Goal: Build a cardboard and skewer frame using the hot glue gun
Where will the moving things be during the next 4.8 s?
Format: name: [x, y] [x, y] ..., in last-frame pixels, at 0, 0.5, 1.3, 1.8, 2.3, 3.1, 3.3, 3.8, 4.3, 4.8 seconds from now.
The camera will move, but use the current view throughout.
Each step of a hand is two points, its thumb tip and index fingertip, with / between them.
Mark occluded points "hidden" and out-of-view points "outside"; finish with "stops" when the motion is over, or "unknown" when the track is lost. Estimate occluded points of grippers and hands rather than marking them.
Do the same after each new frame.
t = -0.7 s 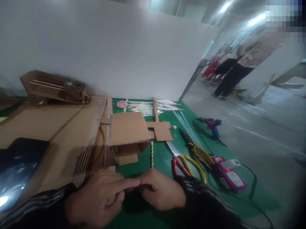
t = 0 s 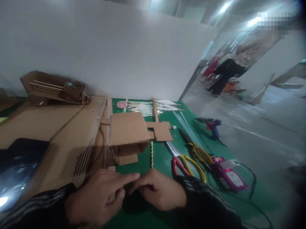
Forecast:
left hand: [120, 190]/[139, 175] [127, 200]/[132, 204] [128, 204]/[135, 205] [122, 190]/[136, 187] [124, 187]/[140, 179] [121, 177]/[132, 167] [118, 176]/[128, 168] [121, 188]/[133, 189] [125, 199]/[128, 203] [123, 183]/[123, 187]
right hand: [144, 190]/[128, 198] [142, 185]/[125, 177] [137, 183]/[125, 179] [144, 194]/[126, 196] [134, 188]/[126, 174] [140, 162]/[140, 167] [142, 160]/[144, 168] [139, 169]/[142, 170] [145, 157]/[151, 174] [143, 161]/[143, 164]

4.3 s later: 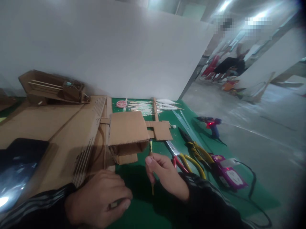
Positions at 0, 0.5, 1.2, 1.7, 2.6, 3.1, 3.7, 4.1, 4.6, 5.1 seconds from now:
left hand: [125, 199]/[128, 202] [123, 183]/[123, 186] [119, 181]/[124, 173] [118, 182]/[124, 180] [123, 188]/[129, 188] [122, 188]/[128, 189] [123, 188]/[128, 190] [128, 188]/[133, 183] [129, 183]/[131, 179] [124, 180]/[126, 183]
right hand: [145, 157]/[150, 174] [143, 161]/[143, 163] [141, 170]/[151, 167] [143, 159]/[140, 166] [153, 151]/[153, 164] [146, 156]/[147, 169] [141, 163]/[139, 168] [134, 187]/[140, 180] [126, 186]/[128, 189] [132, 178]/[130, 183]

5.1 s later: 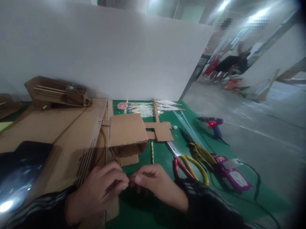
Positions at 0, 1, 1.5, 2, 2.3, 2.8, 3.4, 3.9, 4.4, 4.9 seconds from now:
left hand: [125, 181]/[127, 184] [72, 87]/[67, 90] unknown
right hand: [133, 179]/[131, 185] [142, 162]/[137, 159] [141, 162]/[137, 160] [142, 162]/[136, 160] [137, 166]/[133, 162] [131, 169]/[130, 162] [132, 171]/[130, 163] [133, 170]/[130, 160] [135, 168]/[132, 166] [136, 164]/[136, 165]

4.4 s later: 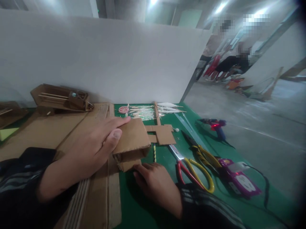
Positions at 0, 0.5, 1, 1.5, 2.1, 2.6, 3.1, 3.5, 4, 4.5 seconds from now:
right hand: [136, 173]/[134, 171] [138, 168]/[138, 169] [133, 174]/[130, 168] [133, 175]/[129, 166] [134, 175]/[129, 166] [134, 174]/[129, 167] [134, 173]/[129, 167] [134, 173]/[130, 166] [134, 173]/[131, 169] [134, 174]/[130, 169]

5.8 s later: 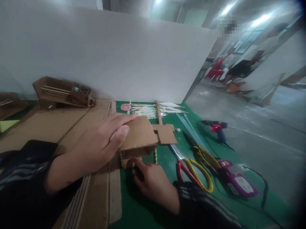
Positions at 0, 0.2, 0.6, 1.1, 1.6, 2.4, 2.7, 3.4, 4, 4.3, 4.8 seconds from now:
right hand: [135, 172]/[131, 162] [136, 173]/[131, 162] [137, 175]/[130, 165] [136, 178]/[126, 167] [138, 172]/[132, 164] [137, 175]/[130, 168] [136, 174]/[132, 168] [136, 174]/[132, 168] [136, 174]/[132, 169] [135, 176]/[132, 172] [142, 170]/[144, 170]

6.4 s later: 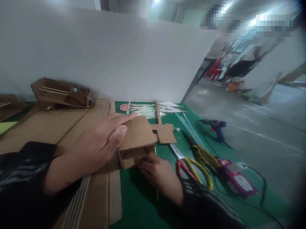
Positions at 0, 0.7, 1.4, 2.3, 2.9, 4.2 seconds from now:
yellow striped stick: [158, 194] [160, 194] [167, 195] [167, 196] stops
right hand: [140, 165]/[136, 164] [144, 164]/[141, 165] [146, 164]/[142, 166] [145, 165]/[142, 167] [144, 165]/[142, 167] [146, 168]/[144, 171]

